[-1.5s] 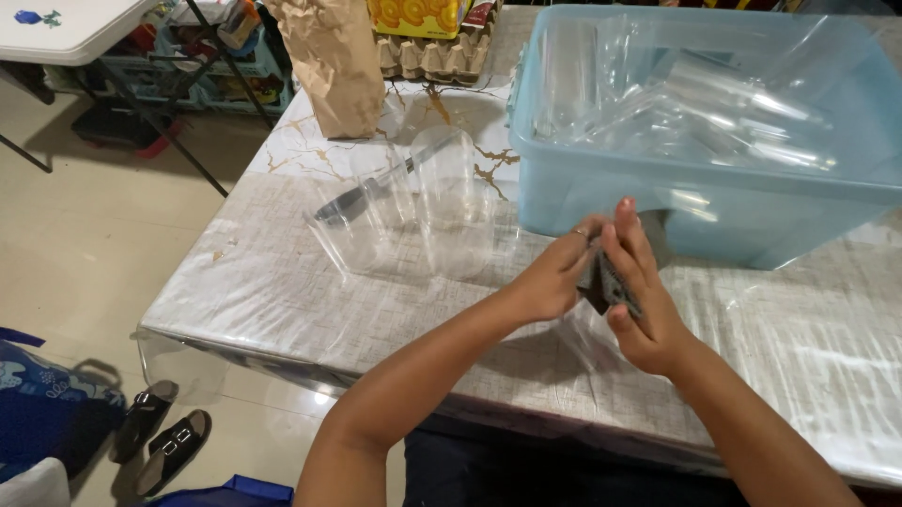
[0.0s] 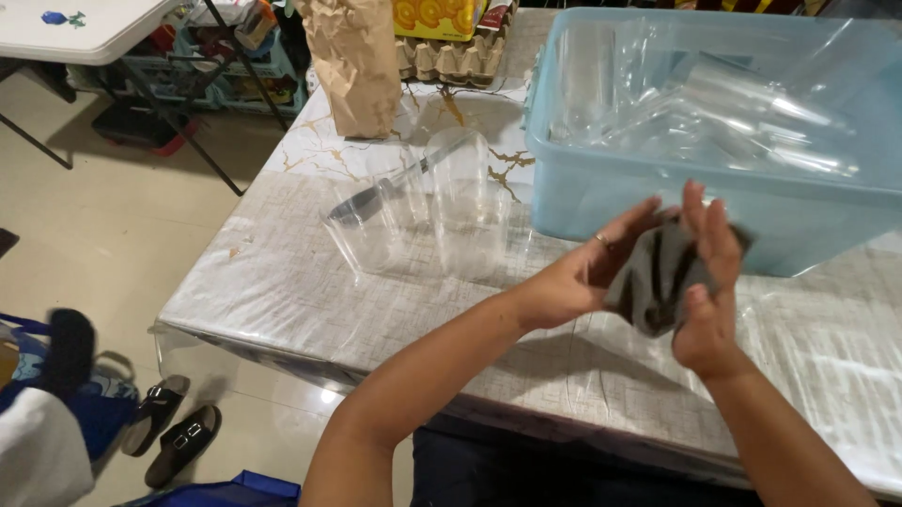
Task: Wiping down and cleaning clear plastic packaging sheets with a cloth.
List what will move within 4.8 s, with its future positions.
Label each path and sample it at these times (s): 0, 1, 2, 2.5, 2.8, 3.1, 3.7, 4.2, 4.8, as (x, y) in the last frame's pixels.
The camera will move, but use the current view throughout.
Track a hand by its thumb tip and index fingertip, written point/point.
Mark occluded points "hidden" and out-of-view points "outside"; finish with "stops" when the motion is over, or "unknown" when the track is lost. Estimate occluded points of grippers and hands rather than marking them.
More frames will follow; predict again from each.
dark gray cloth: (665, 273) (694, 273) (660, 269) (634, 288) (637, 282) (630, 288) (653, 274) stops
clear plastic packaging sheet: (641, 268) (651, 267) (648, 246) (641, 253) (640, 250) (646, 239) (644, 246) (629, 246) (629, 248)
left hand: (627, 303)/(656, 196) (639, 291)/(661, 205) (654, 334)/(666, 271) (661, 345)/(667, 238) (655, 337)/(658, 244) (653, 334)/(657, 224) (642, 308)/(662, 217) (586, 236)/(673, 248) (612, 253)/(675, 248)
right hand: (693, 282)/(715, 198) (674, 285)/(725, 247) (617, 275)/(715, 234) (603, 294)/(684, 236) (603, 285)/(696, 237) (598, 290)/(694, 235) (635, 273)/(741, 232) (637, 266)/(739, 232) (650, 262)/(749, 224)

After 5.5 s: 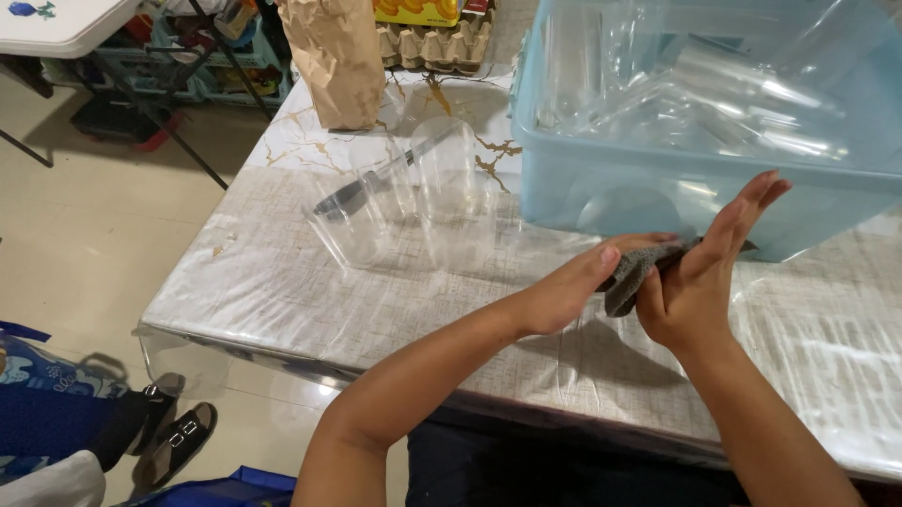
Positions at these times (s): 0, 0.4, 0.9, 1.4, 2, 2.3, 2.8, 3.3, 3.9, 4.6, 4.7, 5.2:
dark gray cloth: (641, 269) (646, 254) (664, 253) (710, 265) (664, 308) stops
clear plastic packaging sheet: (623, 232) (617, 231) (636, 245) (641, 215) (718, 382) (710, 360) (701, 359) (680, 351) (686, 305) (671, 251) (675, 250) (675, 233)
left hand: (615, 246)/(666, 245) (645, 289)/(663, 245) (642, 335)/(645, 284) (622, 262)/(641, 235) (663, 377)/(690, 414) (660, 377)/(692, 398) (663, 387)/(687, 399) (667, 399)/(692, 406) (661, 388)/(668, 395) (639, 291)/(622, 235) (637, 284)/(625, 230) (624, 265)/(621, 236)
right hand: (644, 252)/(740, 202) (653, 251)/(754, 193) (697, 234)/(762, 176) (773, 208)/(800, 181) (692, 221)/(608, 260) (628, 279)/(612, 240) (627, 293)/(632, 207) (632, 288)/(617, 227) (680, 227)/(663, 214) (673, 217)/(668, 209) (673, 220)/(667, 210) (657, 236)/(667, 206)

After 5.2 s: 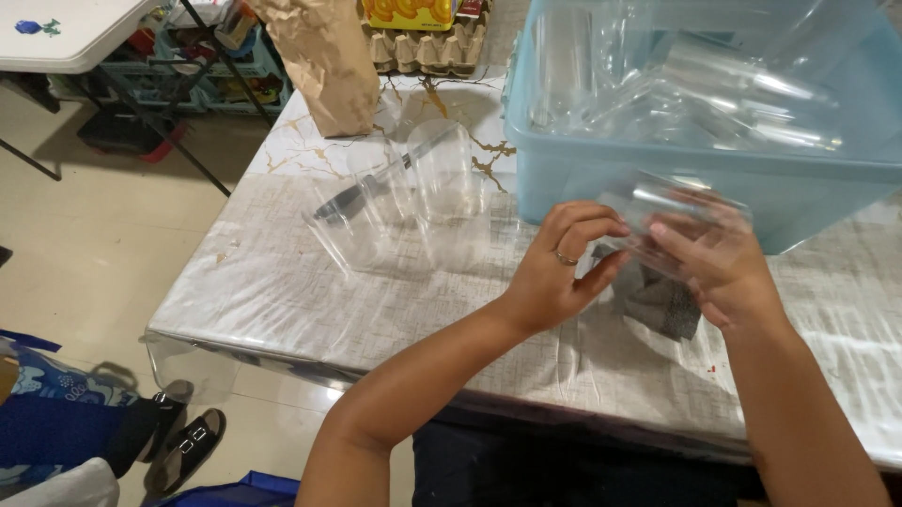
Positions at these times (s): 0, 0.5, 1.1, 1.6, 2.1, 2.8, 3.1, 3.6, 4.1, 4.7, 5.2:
clear plastic packaging sheet: (674, 225) (662, 239) (656, 250) (656, 255) (652, 261) (654, 256) (659, 260) (637, 231) (641, 243) (634, 244) (628, 250)
left hand: (624, 258)/(620, 229) (631, 274)/(594, 181) (638, 280)/(615, 196) (641, 284)/(605, 189) (639, 281)/(605, 184) (637, 279)/(603, 192) (620, 246)/(602, 202) (606, 247)/(575, 175) (612, 265)/(591, 173) (599, 263)/(584, 169) (610, 277)/(576, 176)
right hand: (656, 230)/(666, 200) (669, 221)/(674, 197) (659, 245)/(684, 176) (681, 239)/(699, 184) (664, 236)/(661, 209) (679, 226)/(678, 208) (670, 246)/(688, 207) (694, 211)/(700, 202) (677, 234)/(677, 217) (659, 248)/(663, 208) (654, 251)/(650, 229)

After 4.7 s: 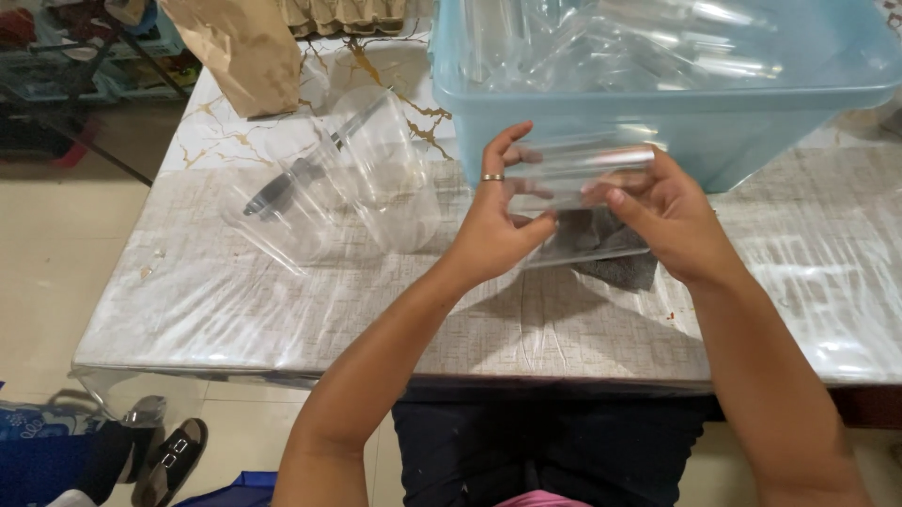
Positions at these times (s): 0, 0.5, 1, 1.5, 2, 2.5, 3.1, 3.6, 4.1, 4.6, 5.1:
clear plastic packaging sheet: (585, 197) (579, 204) (571, 177) (575, 177) (580, 175) (582, 166) (582, 165) (584, 162) (586, 179) (585, 159) (581, 167)
left hand: (551, 222)/(524, 123) (564, 235)/(518, 131) (544, 182)/(519, 148) (534, 178)/(533, 138) (537, 179)/(541, 139) (544, 191)/(551, 172) (533, 190)/(546, 163) (546, 190)/(544, 165) (574, 232)/(531, 141) (560, 218)/(524, 139) (546, 198)/(527, 143)
right hand: (610, 198)/(610, 155) (606, 202)/(600, 179) (594, 206)/(590, 187) (602, 191)/(609, 165) (600, 195)/(597, 163) (610, 186)/(614, 155) (604, 192)/(615, 155) (615, 181)/(610, 170) (627, 187)/(627, 187) (626, 183)/(624, 182) (611, 190)/(624, 155)

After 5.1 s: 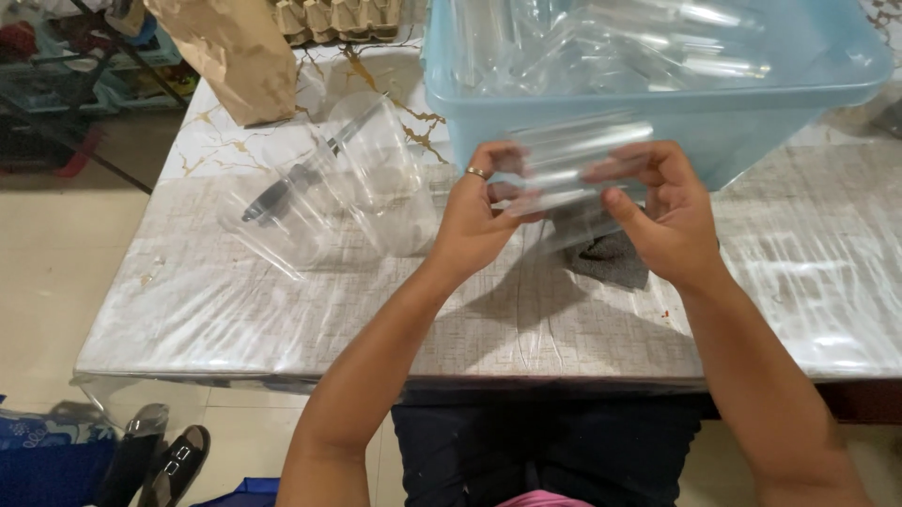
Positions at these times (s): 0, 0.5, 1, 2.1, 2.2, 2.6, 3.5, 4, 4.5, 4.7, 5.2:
clear plastic packaging sheet: (575, 172) (572, 186) (567, 188) (562, 175) (560, 170) (547, 165) (564, 168) (583, 183) (582, 190) (579, 194) (571, 193)
left hand: (542, 203)/(521, 148) (546, 210)/(537, 168) (546, 221)/(520, 175) (559, 231)/(531, 157) (561, 230)/(524, 152) (548, 212)/(530, 167) (528, 179)/(506, 143) (563, 229)/(539, 150) (559, 230)/(545, 167) (560, 236)/(546, 183) (553, 232)/(522, 153)
right hand: (605, 195)/(617, 160) (607, 194)/(621, 152) (595, 208)/(592, 187) (602, 196)/(604, 190) (602, 196)/(604, 189) (579, 201)/(583, 176) (614, 180)/(613, 135) (639, 160)/(613, 139) (657, 158)/(605, 150) (652, 158)/(610, 151) (644, 158)/(604, 153)

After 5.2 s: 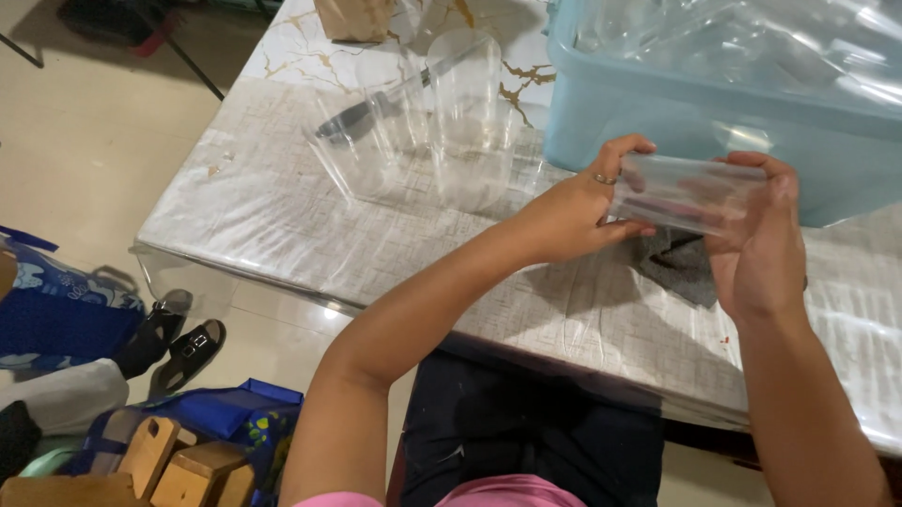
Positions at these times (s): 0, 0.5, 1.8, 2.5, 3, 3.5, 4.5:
clear plastic packaging sheet: (688, 194) (664, 169) (376, 41) (413, 45) (449, 51) (462, 53) (479, 54)
left hand: (652, 231)/(647, 139) (647, 207)/(630, 76) (402, 44)/outside (448, 26)/outside (466, 39)/outside (460, 51)/outside (475, 75)/(486, 60)
right hand: (791, 176)/(739, 160) (716, 200)/(708, 170) (721, 189)/(676, 178) (709, 191)/(667, 183) (708, 192)/(662, 186) (702, 192)/(655, 185) (703, 202)/(660, 189)

